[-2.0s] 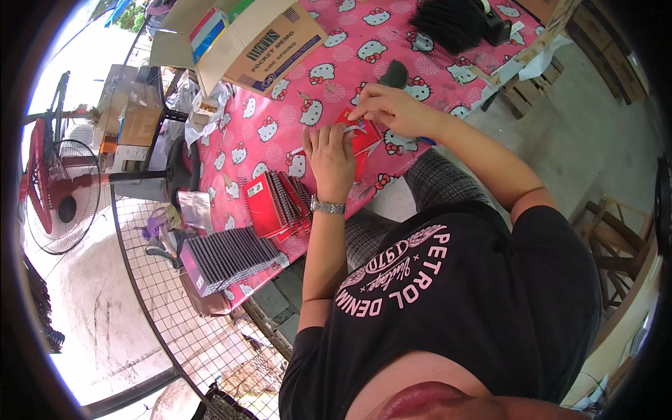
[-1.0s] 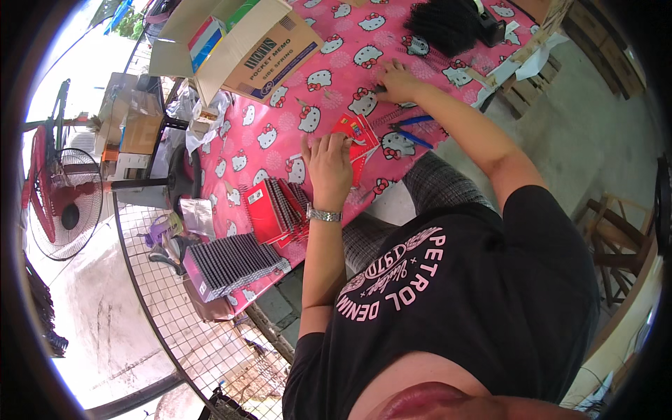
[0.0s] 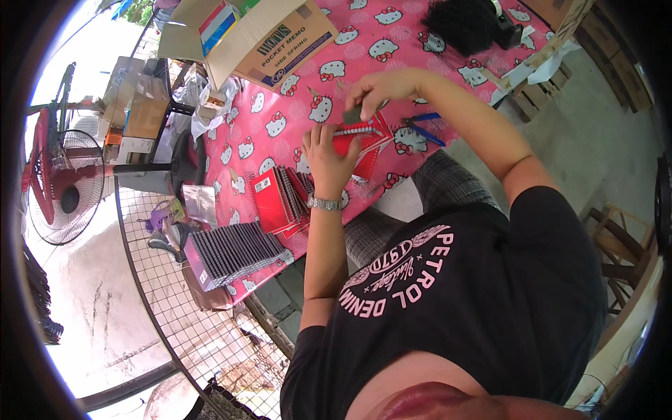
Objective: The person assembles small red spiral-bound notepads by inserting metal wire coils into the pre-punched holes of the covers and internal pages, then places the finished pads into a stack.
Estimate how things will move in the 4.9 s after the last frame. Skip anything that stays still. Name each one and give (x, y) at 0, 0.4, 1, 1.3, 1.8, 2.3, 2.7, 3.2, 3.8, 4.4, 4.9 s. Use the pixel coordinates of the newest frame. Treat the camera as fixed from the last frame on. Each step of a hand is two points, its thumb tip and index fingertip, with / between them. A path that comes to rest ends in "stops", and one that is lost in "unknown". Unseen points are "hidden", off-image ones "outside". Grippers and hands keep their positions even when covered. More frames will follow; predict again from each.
dark green rubber pad: (353, 113) (349, 112) (350, 106) (353, 119) (346, 112) (339, 116) (382, 74) (431, 89) stops
blue-handled pliers: (422, 126) (422, 126) (422, 126) (422, 126) (422, 126) (422, 126) (422, 126) (419, 127) (335, 151) (329, 163) (334, 161)
red notepad: (349, 139) (351, 134) (353, 130) (352, 137) (357, 133) (354, 129) (352, 120) (336, 120) (338, 117) (331, 123) (328, 120)
black wire coil: (386, 128) (385, 110) (397, 102) (399, 110) (396, 121) (362, 127) (345, 113) (328, 110) (325, 112) (316, 119) (315, 111)
left hand: (356, 138)/(339, 129) (340, 138)/(329, 136) (339, 134)/(326, 131) (349, 134)/(334, 130) (348, 137)/(335, 132) (343, 137)/(322, 131) (330, 131)/(319, 129) (324, 132)/(315, 132) (313, 136)/(312, 147) (310, 142)/(306, 152) (314, 145)/(315, 154)
right hand: (362, 111)/(343, 114) (347, 107)/(335, 110) (354, 100)/(344, 99) (368, 117)/(353, 113) (353, 118)/(339, 122) (337, 121)/(330, 124) (379, 92)/(376, 68) (423, 136)/(422, 110) (354, 169)/(339, 134) (350, 176)/(335, 142) (354, 175)/(338, 143)

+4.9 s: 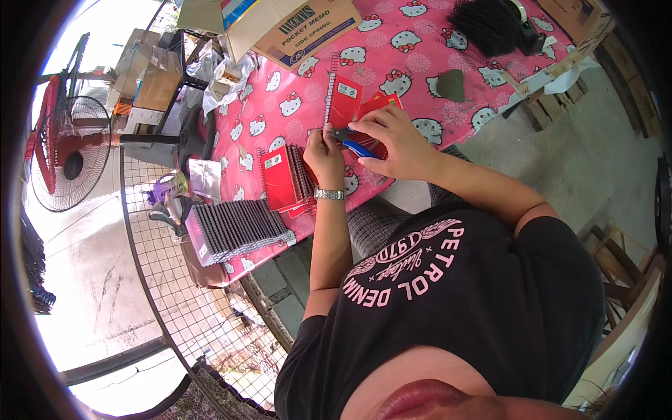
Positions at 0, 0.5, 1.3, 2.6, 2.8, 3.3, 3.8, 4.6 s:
dark green rubber pad: (450, 85) (450, 85) (450, 85) (450, 85) (450, 85) (450, 85) (418, 76) (390, 89)
blue-handled pliers: (353, 142) (356, 144) (428, 129) (459, 123) stops
red notepad: (344, 103) (354, 105) (277, 188) (273, 180) stops
red notepad: (380, 122) (380, 122) (380, 122) (378, 115) (377, 116) (376, 116) (372, 117) (366, 124)
black wire coil: hidden hidden hidden (391, 102) (390, 108) (392, 109) (395, 120) (396, 118)
left hand: (327, 128)/(327, 137) (326, 137)/(325, 126) (260, 155)/(256, 147) (370, 113)/(362, 105) (371, 113)/(363, 107) (384, 119)/(379, 101) (380, 121)/(373, 110) (378, 124)/(361, 112)
right hand: (366, 160)/(353, 127) (368, 159)/(351, 128) (424, 98)/(427, 84) (387, 105)/(374, 96) (389, 106)/(375, 102) (389, 113)/(379, 92) (421, 92)/(414, 73) (380, 99)/(373, 103)

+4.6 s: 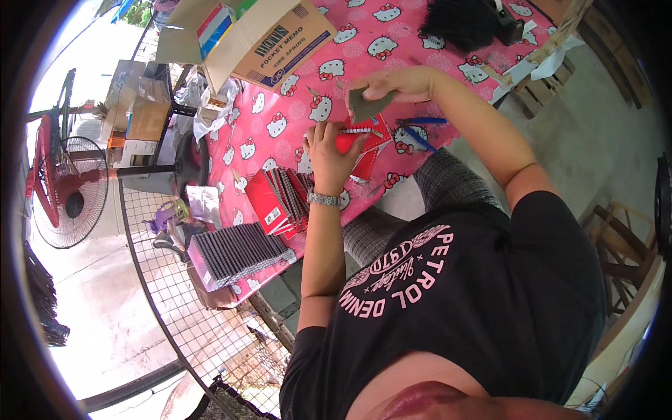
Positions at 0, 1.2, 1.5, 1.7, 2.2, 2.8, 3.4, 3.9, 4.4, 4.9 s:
dark green rubber pad: (366, 104) (380, 102) (384, 101) (384, 101) (384, 101) (384, 101) (384, 101) (384, 101) (384, 101) (373, 106)
blue-handled pliers: (416, 129) (416, 129) (416, 129) (419, 126) (346, 151) (415, 110) (426, 126) stops
red notepad: (349, 140) (353, 128) (347, 123) (347, 122) (349, 118) (257, 198) (262, 203) stops
black wire coil: (380, 129) (351, 120) (334, 106) (335, 109) (337, 107) (237, 200) hidden hidden hidden hidden
left hand: (363, 137)/(344, 127) (336, 132)/(326, 129) (319, 138)/(316, 135) (319, 135)/(315, 131) (324, 145)/(321, 141) (248, 215)/(240, 213) (374, 152)/(370, 139) (356, 129)/(349, 121) (359, 125)/(351, 118) (365, 131)/(358, 119)
right hand: (358, 115)/(354, 117) (352, 101)/(362, 91) (409, 128)/(406, 103) (421, 142)/(419, 114) (363, 170)/(349, 141) (416, 127)/(415, 102) (421, 65)/(418, 53) (380, 113)/(367, 105) (381, 118)/(370, 110) (373, 115)/(368, 102)

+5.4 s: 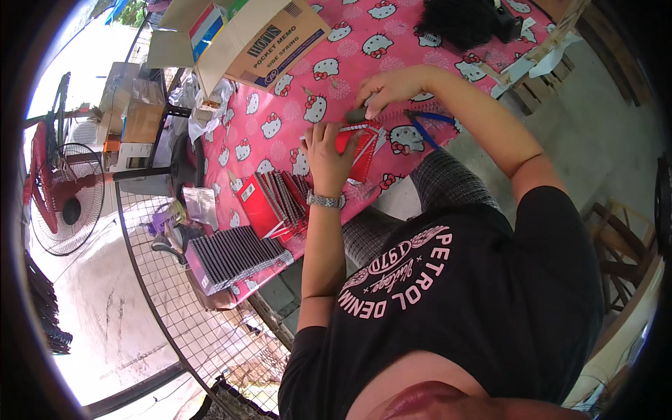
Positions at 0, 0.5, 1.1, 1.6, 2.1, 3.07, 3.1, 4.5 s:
dark green rubber pad: (357, 113) (356, 101) (341, 101) (329, 117) (392, 84) (385, 88) stops
blue-handled pliers: (424, 124) (424, 124) (424, 124) (424, 124) (424, 124) (366, 149) (369, 130) (431, 141)
red notepad: (346, 138) (345, 136) (343, 131) (345, 129) (345, 119) (312, 119) (300, 125) (257, 203)
red notepad: hidden hidden hidden (342, 153) (342, 153) (342, 153) (342, 153) (349, 133)
black wire coil: (378, 126) (386, 122) (369, 117) (356, 122) (331, 107) (314, 114) (305, 118) hidden
left hand: (357, 134)/(340, 125) (357, 132)/(338, 122) (343, 133)/(324, 124) (335, 132)/(322, 127) (319, 129)/(314, 124) (293, 151)/(284, 141) (280, 154)/(271, 143) (347, 133)/(336, 128)
right hand: (369, 108)/(351, 108) (364, 108)/(348, 111) (349, 103)/(334, 108) (344, 108)/(329, 111) (403, 114)/(399, 85) (367, 145)/(354, 125) (377, 138)/(366, 115) (370, 113)/(356, 107)

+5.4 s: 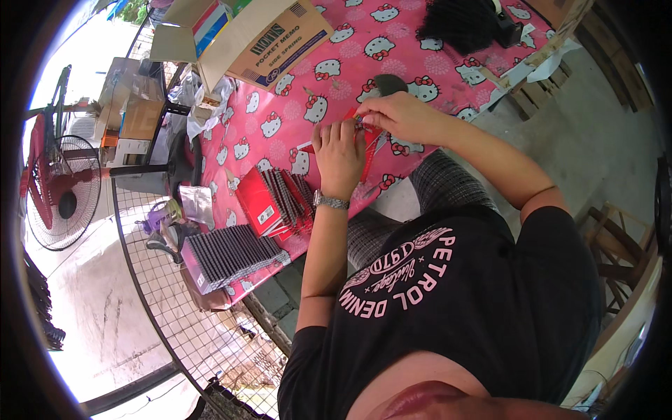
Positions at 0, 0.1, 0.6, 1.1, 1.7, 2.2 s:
dark green rubber pad: (390, 85) (390, 85) (364, 104) (367, 109) (348, 115) (338, 112)
black wire coil: (363, 124) (362, 126) (373, 132) (388, 127) (380, 121) (358, 122)
left hand: (357, 133)/(351, 123) (357, 135)/(350, 124) (358, 140)/(342, 129) (364, 137)/(345, 125) (346, 137)/(330, 126) (337, 133)/(324, 127)
right hand: (370, 122)/(359, 111) (368, 123)/(356, 113) (362, 113)/(349, 110) (366, 118)/(357, 117) (347, 120)/(339, 119) (333, 112)/(333, 119)

